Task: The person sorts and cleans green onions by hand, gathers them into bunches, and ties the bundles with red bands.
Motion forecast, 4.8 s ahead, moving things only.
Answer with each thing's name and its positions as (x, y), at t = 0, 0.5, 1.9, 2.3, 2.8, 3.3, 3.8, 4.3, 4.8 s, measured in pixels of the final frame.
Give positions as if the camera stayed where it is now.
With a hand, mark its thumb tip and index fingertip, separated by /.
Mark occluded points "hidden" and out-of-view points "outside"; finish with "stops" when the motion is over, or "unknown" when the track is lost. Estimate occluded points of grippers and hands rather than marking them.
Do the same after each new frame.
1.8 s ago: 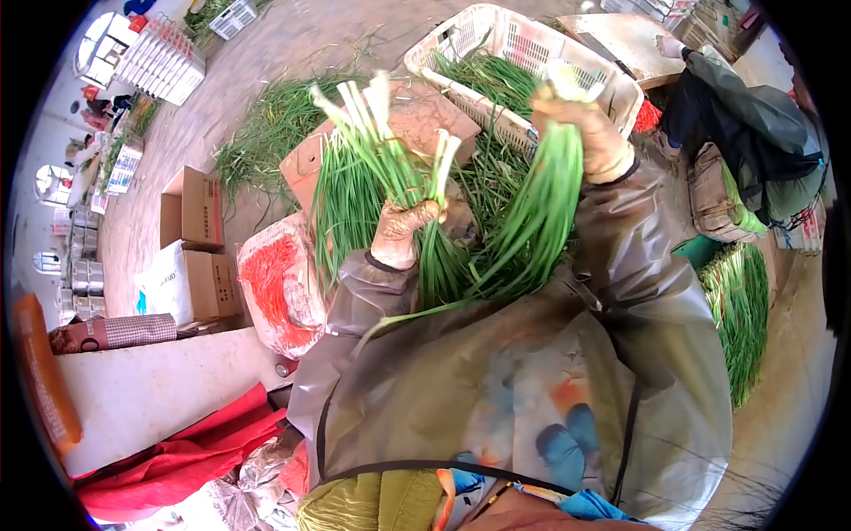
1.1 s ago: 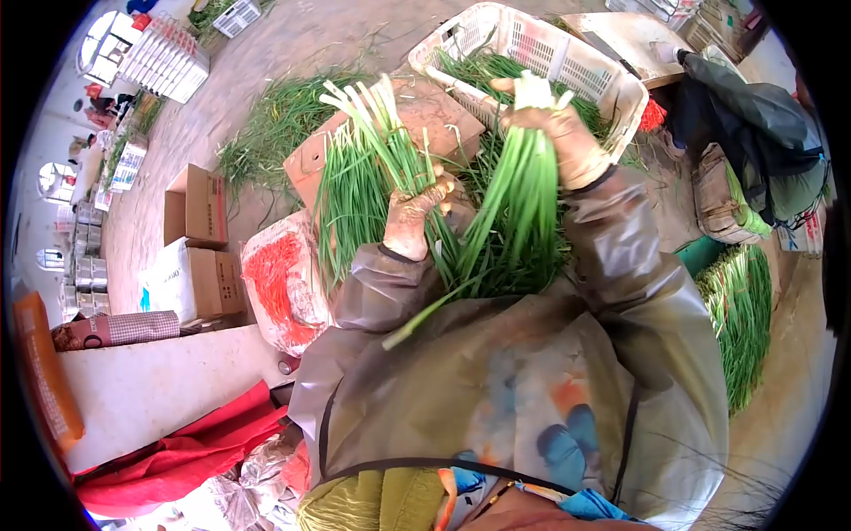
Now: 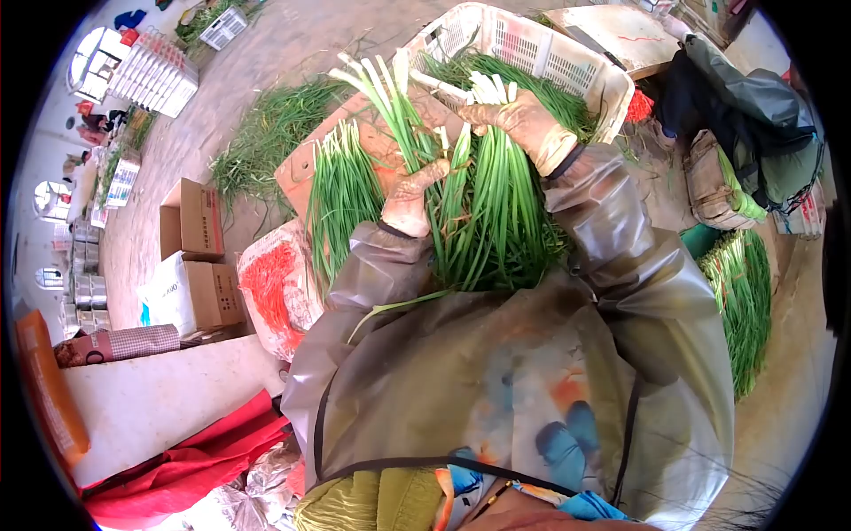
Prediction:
bunch of cleaned green onions: (503, 173) (591, 86) (499, 196) (502, 173) (536, 147) (527, 164) (537, 158) (499, 171) (625, 75)
handful of green onions: (415, 149) (378, 171) (440, 169) (449, 160) (411, 170) (449, 135) (446, 143) (435, 138) (422, 153)
left hand: (444, 165)/(447, 146) (412, 187)/(400, 171) (452, 192)/(461, 171) (466, 186)/(470, 172) (437, 180)/(443, 166) (483, 160)/(477, 154) (466, 176)/(462, 160) (468, 164)/(465, 169) (449, 175)/(452, 172)
right hand: (466, 112)/(465, 105) (616, 6)/(608, 9) (453, 136)/(459, 119) (460, 103)/(460, 106) (500, 78)/(493, 77) (471, 111)/(475, 105) (502, 110)/(492, 108) (446, 131)/(449, 108) outside

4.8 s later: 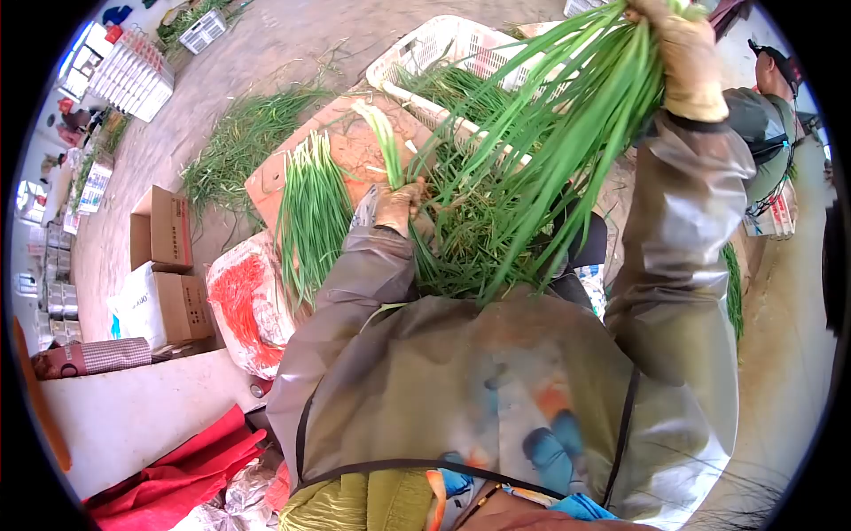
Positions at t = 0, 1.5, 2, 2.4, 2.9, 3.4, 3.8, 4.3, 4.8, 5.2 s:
bunch of cleaned green onions: (598, 93) (472, 203) (507, 173) (472, 189) (472, 183) (486, 175) (556, 122) (588, 91) (459, 178) (463, 218)
handful of green onions: (394, 166) (395, 160) (366, 180) (389, 169) (422, 176) (415, 154) hidden hidden hidden hidden
left hand: (419, 188)/(422, 185) (426, 178)/(420, 161) (397, 193)/(389, 188) (410, 188)/(421, 180) (438, 199)/(452, 191) (419, 175)/(428, 169) (467, 221)/(468, 215) (408, 229)/(415, 213) (463, 122)/(459, 48) (474, 179)/(487, 158)
right hand: outside (430, 148)/(430, 134) (469, 112)/(468, 104) (436, 136)/(431, 124) (435, 134)/(430, 122) (453, 113)/(448, 99) (577, 21)/(565, 10) outside (432, 55)/(412, 49) (432, 49)/(420, 33)

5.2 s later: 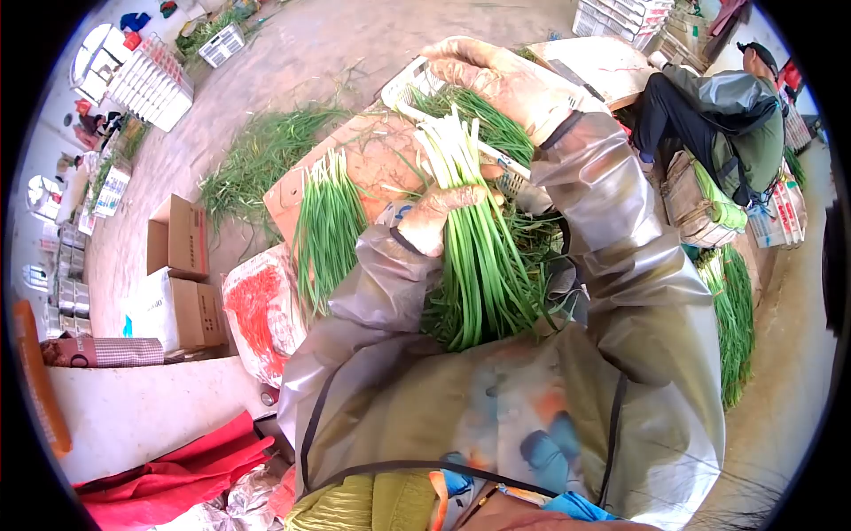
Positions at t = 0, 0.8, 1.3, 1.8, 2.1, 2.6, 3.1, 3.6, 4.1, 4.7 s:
bunch of cleaned green onions: (472, 232) (379, 154) (426, 227) (313, 250) (312, 206) (327, 213) (316, 218) stops
left hand: (480, 194)/(493, 175) (379, 129)/(366, 93) (396, 228)/(407, 194) (329, 242)/(306, 228) (313, 191)/(304, 173) (313, 199)/(300, 189) (461, 275)/(471, 243) (478, 175)/(473, 176) (470, 173)/(468, 170) (485, 186)/(482, 178)
right hand: (440, 72)/(429, 57) (482, 162)/(480, 161) (408, 236)/(383, 182) (354, 292)/(348, 266) (387, 281)/(370, 270) (433, 222)/(431, 199) (503, 279)/(502, 273) (558, 127)/(554, 127) (537, 174)/(545, 170) (548, 154)/(556, 151)

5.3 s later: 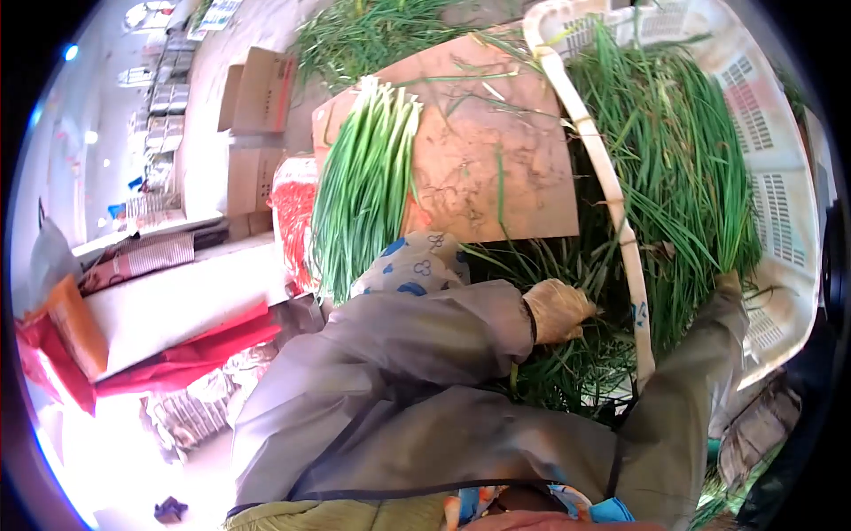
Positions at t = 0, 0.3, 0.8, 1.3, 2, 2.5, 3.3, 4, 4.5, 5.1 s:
bunch of untrimmed green onions: (725, 212) (723, 199) (781, 201) hidden (412, 490) (388, 445) (382, 443) (366, 424) (338, 407) (327, 417)
small bunch of green onion stalks: hidden hidden hidden hidden hidden hidden hidden (423, 472) (596, 488) (656, 492)
left hand: (575, 332)/(584, 311) (576, 333)/(583, 312) (570, 340)/(596, 307) (427, 371)/(468, 373) (373, 497)/(410, 481) (346, 470)/(386, 453) (352, 443)/(390, 423) (352, 456)/(385, 427) (297, 424)/(328, 414) (312, 441)/(347, 429)
right hand: (717, 279)/(720, 270) (716, 266)/(720, 260) (782, 282)/(785, 271) (646, 491)/(688, 466) (450, 512)/(454, 485) (402, 455)/(412, 449) (399, 479)/(417, 450) (478, 497)/(458, 474) (600, 474)/(601, 456) (673, 495)/(685, 472)

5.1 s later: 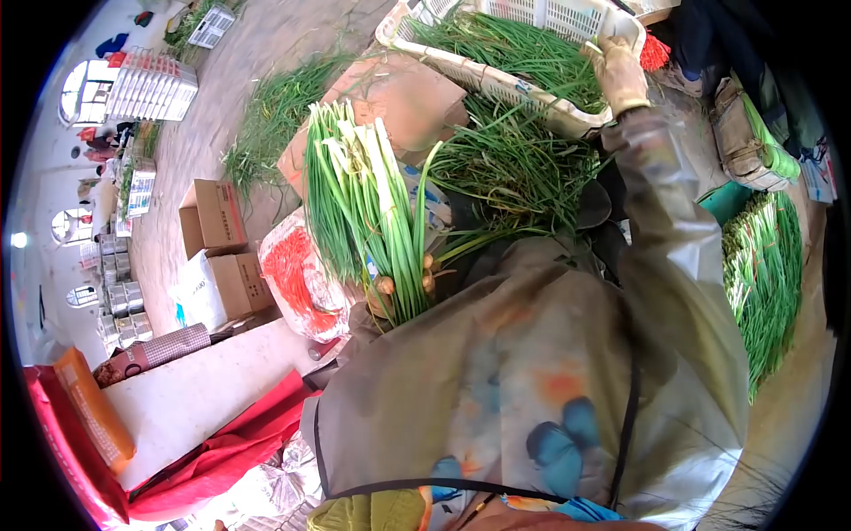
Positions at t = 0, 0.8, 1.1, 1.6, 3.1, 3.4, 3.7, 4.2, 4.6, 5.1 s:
bunch of untrimmed green onions: (386, 219) (419, 200) (388, 203) (427, 198) (391, 208) (398, 205) (371, 207) (384, 202) (376, 201) (342, 219)
small bunch of green onion stalks: (601, 69) (467, 169) (459, 177) (513, 192) (557, 140) (543, 181) (553, 102) (468, 160) (546, 137) (572, 115)
left hand: (387, 283)/(411, 246) (418, 244)/(434, 204) (401, 238)/(416, 213) (437, 265)/(447, 223) (413, 242)/(409, 211) (418, 241)/(415, 211) (396, 249)/(390, 225) (414, 250)/(409, 224) (399, 252)/(409, 230) (368, 263)/(373, 229)
right hand: (586, 43)/(584, 45) (442, 183)/(444, 174) (451, 187)/(449, 178) (496, 182)/(489, 186) (552, 91)/(552, 88) (503, 132)/(495, 142) (552, 46)/(555, 41) (446, 153)/(450, 134) (518, 92)/(517, 90) (560, 66)/(564, 61)

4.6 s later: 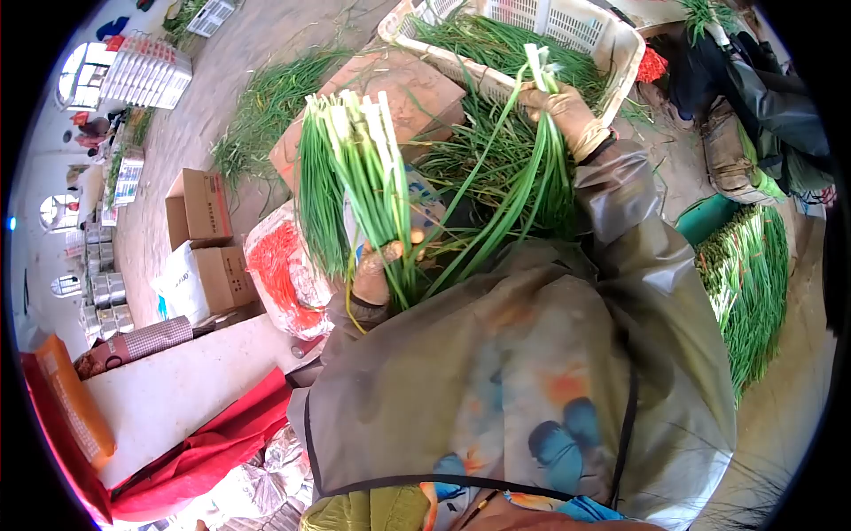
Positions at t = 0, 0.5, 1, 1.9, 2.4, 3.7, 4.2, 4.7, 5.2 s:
bunch of untrimmed green onions: (378, 192) (340, 210) (410, 194) (393, 164) (372, 152) (404, 190) (381, 197) (384, 197) (391, 197)
small bunch of green onion stalks: (548, 139) (573, 120) (478, 175) (490, 229) (587, 144) (500, 167) (546, 118) (545, 120) (488, 164)
left hand: (399, 245)/(408, 224) (366, 255)/(371, 222) (419, 240)/(431, 204) (411, 208)/(424, 172) (415, 201)/(413, 190) (419, 228)/(422, 205) (394, 243)/(407, 224) (402, 240)/(413, 199) (416, 234)/(419, 212)
right hand: (523, 94)/(522, 92) (565, 71)/(569, 68) (446, 137)/(437, 137) (444, 223)/(434, 225) (567, 97)/(547, 92) (468, 167)/(470, 169) (508, 94)/(524, 86) (529, 73)/(532, 70) (451, 160)/(453, 154)

